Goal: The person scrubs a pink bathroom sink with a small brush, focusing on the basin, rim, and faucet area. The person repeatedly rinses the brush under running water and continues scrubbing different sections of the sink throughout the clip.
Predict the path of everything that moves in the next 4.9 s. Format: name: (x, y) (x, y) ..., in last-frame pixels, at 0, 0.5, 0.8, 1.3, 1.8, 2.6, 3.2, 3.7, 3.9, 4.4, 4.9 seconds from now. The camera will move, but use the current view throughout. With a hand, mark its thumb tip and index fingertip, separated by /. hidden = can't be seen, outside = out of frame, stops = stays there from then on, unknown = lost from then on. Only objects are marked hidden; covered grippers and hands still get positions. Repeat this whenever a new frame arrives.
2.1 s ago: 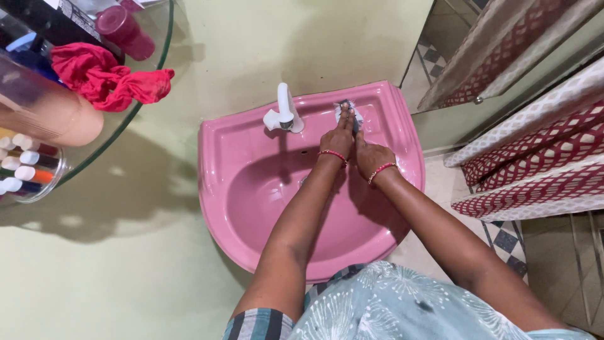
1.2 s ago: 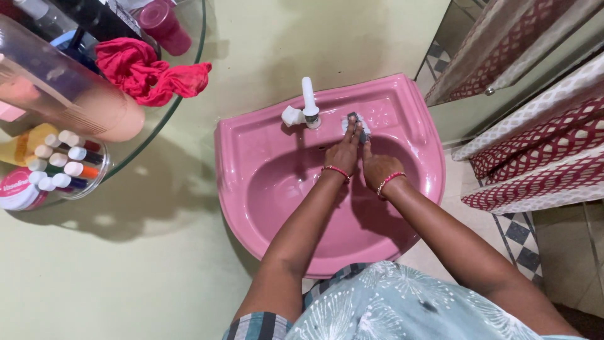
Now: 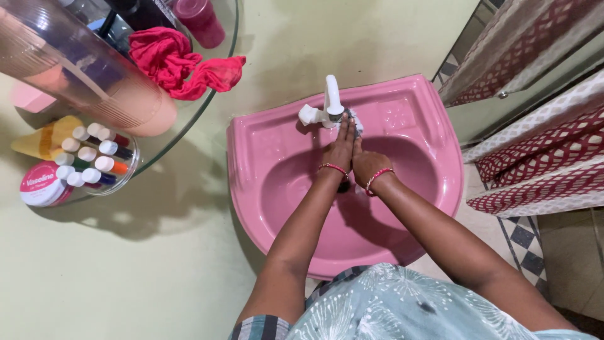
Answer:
grey scrub brush with white bristles: (353, 125) (355, 129) (322, 141) (342, 138) (331, 137) (312, 131) (305, 124) (310, 123) stops
left hand: (349, 144)/(350, 118) (351, 151)/(356, 123) (325, 167)/(324, 136) (346, 158)/(343, 132) (337, 158)/(334, 132) (317, 148)/(313, 134) (314, 137)/(308, 127) (317, 139)/(312, 127) (317, 138)/(316, 120) (322, 136)/(321, 120) (324, 134)/(323, 126)
right hand: (362, 167)/(361, 138) (369, 170)/(367, 143) (346, 183)/(339, 156) (353, 183)/(354, 153) (352, 178)/(348, 153) (323, 172)/(323, 147) (320, 159)/(319, 135) (317, 170)/(321, 139) (320, 158)/(321, 134) (320, 161)/(324, 132) (328, 165)/(325, 137)

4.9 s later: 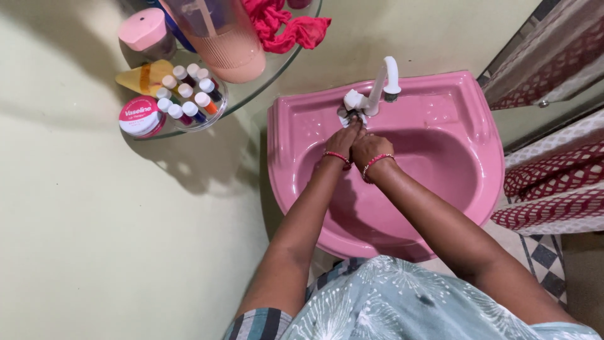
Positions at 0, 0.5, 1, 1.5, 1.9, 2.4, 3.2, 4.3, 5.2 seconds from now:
grey scrub brush with white bristles: (353, 117) (355, 117) (352, 115) (352, 117) (347, 125) (343, 123) (331, 118) (318, 129) (313, 142)
left hand: (361, 129)/(360, 121) (361, 129)/(363, 123) (357, 132)/(360, 115) (359, 131)/(359, 118) (356, 144)/(356, 130) (349, 142)/(351, 128) (333, 140)/(340, 125) (325, 150)/(326, 130) (322, 168)/(320, 144)
right hand: (366, 158)/(365, 130) (365, 156)/(369, 128) (363, 150)/(366, 130) (363, 151)/(367, 138) (363, 163)/(362, 140) (360, 163)/(357, 135) (349, 162)/(345, 131) (340, 166)/(333, 143) (339, 180)/(332, 156)

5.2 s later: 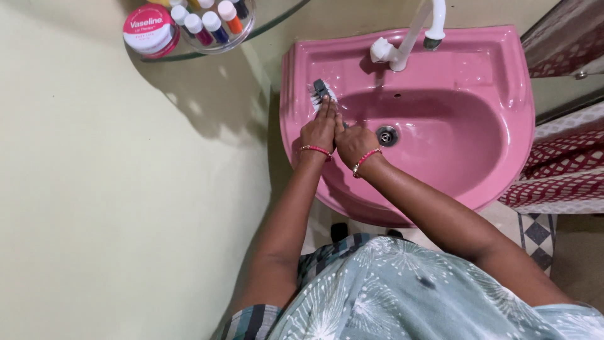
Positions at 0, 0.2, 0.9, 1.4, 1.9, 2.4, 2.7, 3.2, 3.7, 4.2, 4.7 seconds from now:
grey scrub brush with white bristles: (324, 96) (320, 108) (303, 131) (296, 95) (301, 72) (299, 56) (297, 63) (297, 66) (298, 46) (297, 50) (294, 74)
left hand: (329, 126)/(330, 100) (325, 137)/(325, 115) (322, 149)/(309, 132) (316, 116)/(303, 99) (313, 101)/(308, 82) (315, 85)/(307, 67) (316, 93)/(306, 75) (315, 95)/(306, 78) (315, 77)/(307, 58) (314, 81)/(306, 61) (312, 106)/(305, 86)
right hand: (345, 140)/(342, 114) (345, 154)/(339, 127) (340, 175)/(334, 149) (337, 140)/(324, 115) (329, 121)/(324, 99) (327, 108)/(323, 79) (328, 119)/(323, 89) (329, 124)/(324, 92) (330, 102)/(323, 71) (330, 103)/(321, 74) (330, 132)/(322, 100)

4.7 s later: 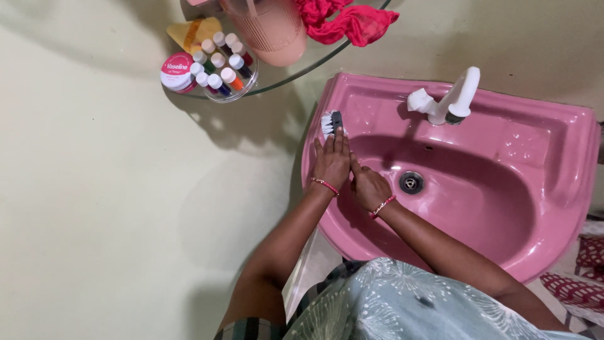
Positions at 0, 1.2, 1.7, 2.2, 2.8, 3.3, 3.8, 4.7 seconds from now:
grey scrub brush with white bristles: (334, 124) (332, 124) (337, 103) (327, 129) (335, 97) (333, 95) (317, 109) (326, 105)
left hand: (345, 155)/(343, 135) (345, 158)/(342, 135) (348, 133)/(346, 113) (340, 159)/(335, 137) (346, 124)/(342, 103) (340, 116)/(339, 95) (322, 131)/(321, 117) (309, 115)/(307, 104)
right hand: (356, 186)/(355, 153) (359, 181)/(353, 153) (363, 154)/(356, 127) (355, 182)/(347, 155) (354, 139)/(348, 116) (351, 133)/(343, 107) (307, 154)/(297, 137) (282, 126)/(285, 114)

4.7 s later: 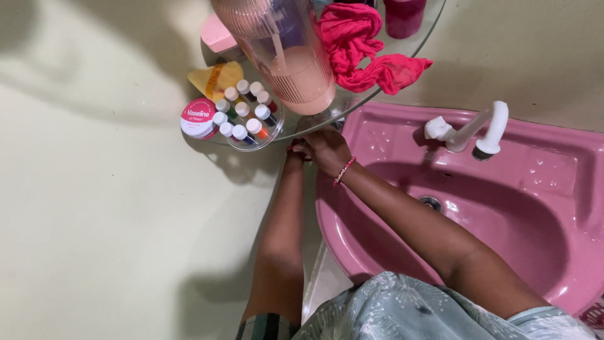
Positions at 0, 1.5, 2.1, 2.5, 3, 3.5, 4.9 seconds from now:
grey scrub brush with white bristles: (337, 124) (304, 156) (313, 195) (322, 184) (324, 183) (326, 200) (324, 179)
left hand: (317, 131)/(315, 120) (317, 148)/(314, 140) (327, 199)/(323, 192) (344, 204)/(335, 186) (341, 200)/(334, 182) (345, 213)/(337, 196) (340, 192)/(334, 174)
right hand: (297, 149)/(299, 137) (288, 181)/(295, 166) (331, 234)/(326, 224) (358, 223)/(353, 204) (368, 211)/(353, 191) (374, 229)/(357, 210) (370, 206)/(354, 188)

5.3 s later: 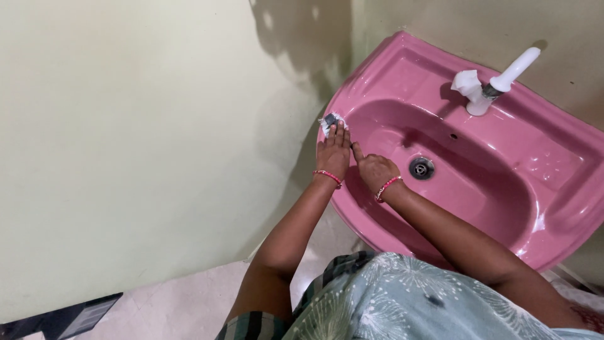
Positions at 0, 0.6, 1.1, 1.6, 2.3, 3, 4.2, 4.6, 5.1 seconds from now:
grey scrub brush with white bristles: (333, 124) (343, 110) (336, 119) (345, 102) (339, 109) (341, 114) (342, 161) (336, 148) (336, 148)
left hand: (344, 148)/(345, 128) (353, 133)/(356, 113) (344, 140)/(348, 119) (348, 126)/(353, 104) (334, 131)/(349, 111) (332, 136)/(347, 113) (330, 188)/(345, 160) (331, 173)/(342, 148) (328, 167)/(344, 150)
right hand: (369, 166)/(360, 143) (373, 152)/(367, 129) (369, 159)/(360, 134) (365, 139)/(362, 116) (348, 147)/(350, 122) (337, 162)/(347, 132) (349, 203)/(352, 185) (348, 200)/(346, 168) (334, 203)/(340, 170)

